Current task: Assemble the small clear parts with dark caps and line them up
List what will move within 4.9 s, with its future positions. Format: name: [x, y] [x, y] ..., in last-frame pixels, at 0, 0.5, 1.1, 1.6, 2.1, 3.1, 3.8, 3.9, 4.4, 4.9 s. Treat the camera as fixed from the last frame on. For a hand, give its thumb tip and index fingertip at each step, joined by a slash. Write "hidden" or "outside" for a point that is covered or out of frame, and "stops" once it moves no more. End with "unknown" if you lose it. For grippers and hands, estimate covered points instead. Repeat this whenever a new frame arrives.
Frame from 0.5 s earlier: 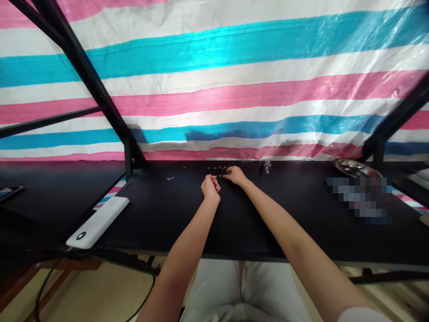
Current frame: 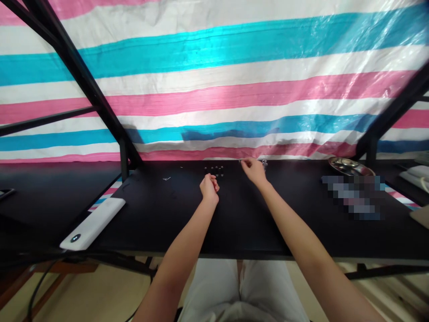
small clear part: hidden hidden [263, 163] [261, 165] [242, 176] [242, 175] [244, 178] stops
small dark cap: hidden hidden hidden hidden [235, 177] [239, 177] stops
left hand: [210, 174]/[213, 178] [214, 173]/[217, 178] [216, 173]/[219, 179] [219, 172]/[223, 179] [238, 183]/[238, 177] [239, 179]/[238, 176] [242, 183]/[240, 180] [244, 183]/[240, 180] [244, 183]/[241, 180] [234, 176]/[239, 175]
right hand: [243, 163]/[242, 163] [266, 164]/[269, 163] [264, 164]/[263, 163] [260, 169]/[259, 168] [242, 175]/[243, 176] [246, 176]/[241, 174] [250, 172]/[245, 168] stops

